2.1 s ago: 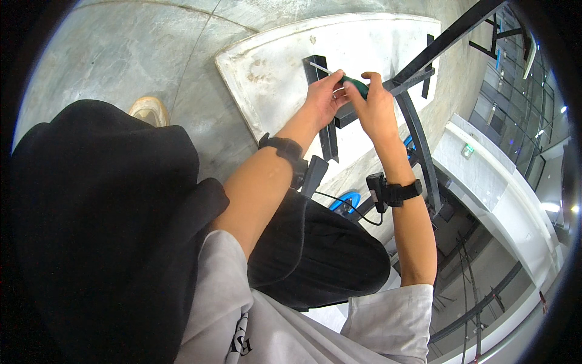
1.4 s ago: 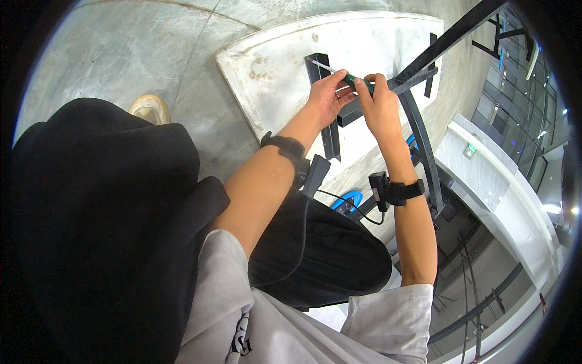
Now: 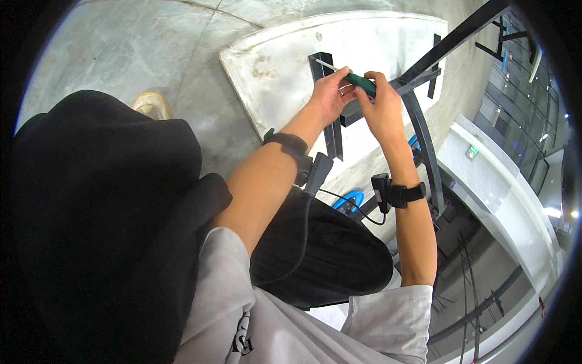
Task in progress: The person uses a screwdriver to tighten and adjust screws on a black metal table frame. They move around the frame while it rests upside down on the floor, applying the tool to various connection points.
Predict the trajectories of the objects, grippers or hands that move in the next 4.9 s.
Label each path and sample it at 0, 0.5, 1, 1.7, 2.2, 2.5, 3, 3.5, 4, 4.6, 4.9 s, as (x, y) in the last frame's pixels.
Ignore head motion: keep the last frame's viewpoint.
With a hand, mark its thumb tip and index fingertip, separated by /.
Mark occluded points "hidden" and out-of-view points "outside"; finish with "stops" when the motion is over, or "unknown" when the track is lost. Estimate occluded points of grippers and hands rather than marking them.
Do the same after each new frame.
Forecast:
green-handled screwdriver: (352, 78) (356, 80) (356, 77) (353, 79) (367, 121) (352, 190) (325, 199) (330, 193) (318, 208) (331, 167) (334, 159)
small metal screw: hidden (316, 61) (316, 61) (317, 62) (313, 105) (311, 129) (307, 163) stops
left hand: (347, 68)/(353, 73) (331, 73)/(348, 81) (322, 93)/(336, 98) (310, 63)/(317, 67) (326, 86)/(331, 93) (316, 141)/(308, 146) (289, 163)/(282, 161) (292, 161)/(287, 159) (307, 83)/(300, 84) (305, 68)/(309, 60) (310, 59)/(304, 54)
right hand: (361, 90)/(370, 82) (370, 88)/(375, 88) (369, 84)/(375, 82) (363, 99)/(370, 85) (378, 142)/(385, 127) (362, 205)/(368, 197) (329, 208)/(334, 206) (329, 194)/(332, 194) (315, 204)/(314, 207) (327, 160)/(334, 154) (329, 154)/(330, 151)

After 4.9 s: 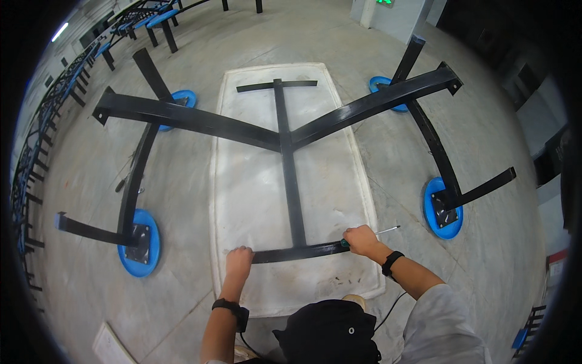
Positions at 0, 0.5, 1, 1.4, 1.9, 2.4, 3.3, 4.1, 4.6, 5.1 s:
green-handled screwdriver: (362, 238) (364, 240) (366, 237) (365, 242) (416, 326) hidden hidden (500, 63) outside outside
left hand: (252, 254)/(249, 256) (254, 256)/(249, 259) (247, 257)/(247, 260) (254, 258)/(252, 258) (270, 301)/(261, 305) outside (505, 235)/(497, 245) (502, 147)/(507, 151) (421, 28)/(430, 41) outside
right hand: (353, 243)/(352, 240) (357, 246)/(356, 241) (361, 241)/(360, 238) (358, 247)/(356, 244) (409, 333)/(415, 328) unknown

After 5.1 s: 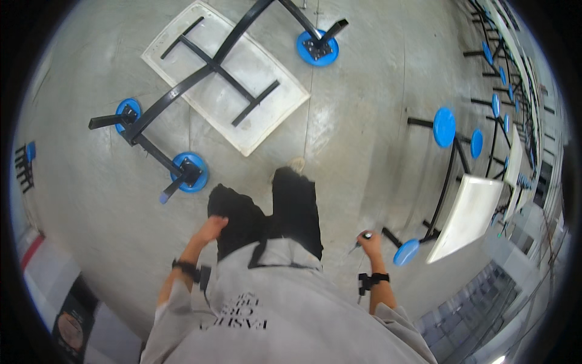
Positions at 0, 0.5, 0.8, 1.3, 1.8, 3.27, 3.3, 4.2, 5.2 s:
green-handled screwdriver: (363, 239) (387, 130) (333, 78) (290, 81) (282, 73) (278, 73) (278, 72) (278, 72) hidden
left hand: (227, 219)/(224, 229) (273, 180)/(267, 189) (298, 177)/(293, 190) (293, 97)/(297, 100) (280, 80)/(288, 77) (274, 76)/(278, 73) (274, 77)/(278, 73) (274, 76)/(278, 73) (268, 78)/(273, 75)
right hand: (359, 236)/(361, 237) (380, 133)/(382, 129) (337, 76)/(339, 73) (293, 80)/(292, 77) (285, 73)/(287, 69) (281, 74)/(279, 71) (281, 74)/(279, 71) (280, 74)/(279, 70) (272, 74)/(270, 73)

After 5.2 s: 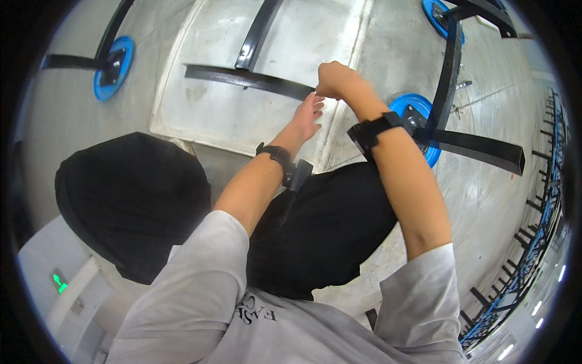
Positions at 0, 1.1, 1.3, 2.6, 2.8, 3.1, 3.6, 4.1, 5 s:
green-handled screwdriver: hidden (330, 102) (335, 105) (336, 105) (333, 104) (312, 98) (355, 101) (334, 110) (333, 112)
right hand: (325, 91)/(325, 89) (338, 109)/(341, 103) (335, 109)/(340, 103) (336, 112)/(342, 107) (334, 110)/(338, 103) (314, 103)/(326, 103) (357, 94)/(367, 103) (334, 112)/(339, 117) (326, 108)/(327, 115)

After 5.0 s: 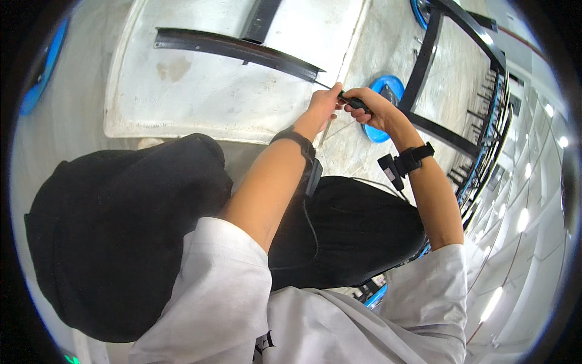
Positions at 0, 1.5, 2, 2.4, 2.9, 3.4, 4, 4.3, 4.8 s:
right hand: (345, 97)/(347, 104) (347, 104)/(348, 113) (347, 110)/(350, 103) (351, 106)/(352, 99) (347, 108)/(351, 106) (344, 113)/(351, 112) stops

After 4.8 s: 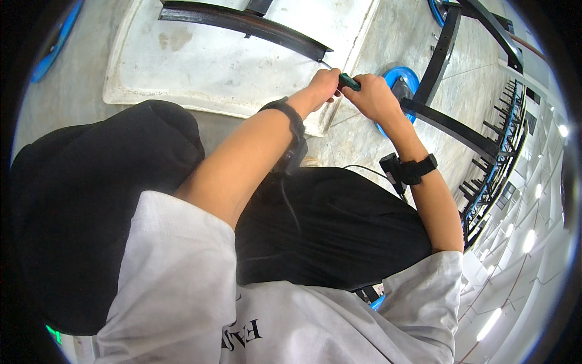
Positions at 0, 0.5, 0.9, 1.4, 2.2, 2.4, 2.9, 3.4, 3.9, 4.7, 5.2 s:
green-handled screwdriver: (345, 79) (348, 75) (349, 72) (349, 79) (353, 81) (349, 76) (354, 73) (349, 67) (353, 70) (351, 74) (355, 70)
left hand: (338, 72)/(344, 85) (336, 71)/(342, 89) (338, 80)/(342, 89) (341, 66)/(348, 82) (348, 69)/(351, 86) (348, 68)/(351, 84) (349, 67)/(353, 81) (343, 62)/(352, 78) (346, 65)/(354, 81) stops
right hand: (347, 89)/(356, 91) (353, 72)/(355, 84) (352, 80)/(353, 85) (356, 75)/(350, 84) (358, 76)/(352, 87) (353, 75)/(351, 88) (359, 68)/(361, 90) (354, 74)/(363, 71) (361, 77)/(368, 72) (355, 79)/(366, 83) (363, 77)/(377, 68)

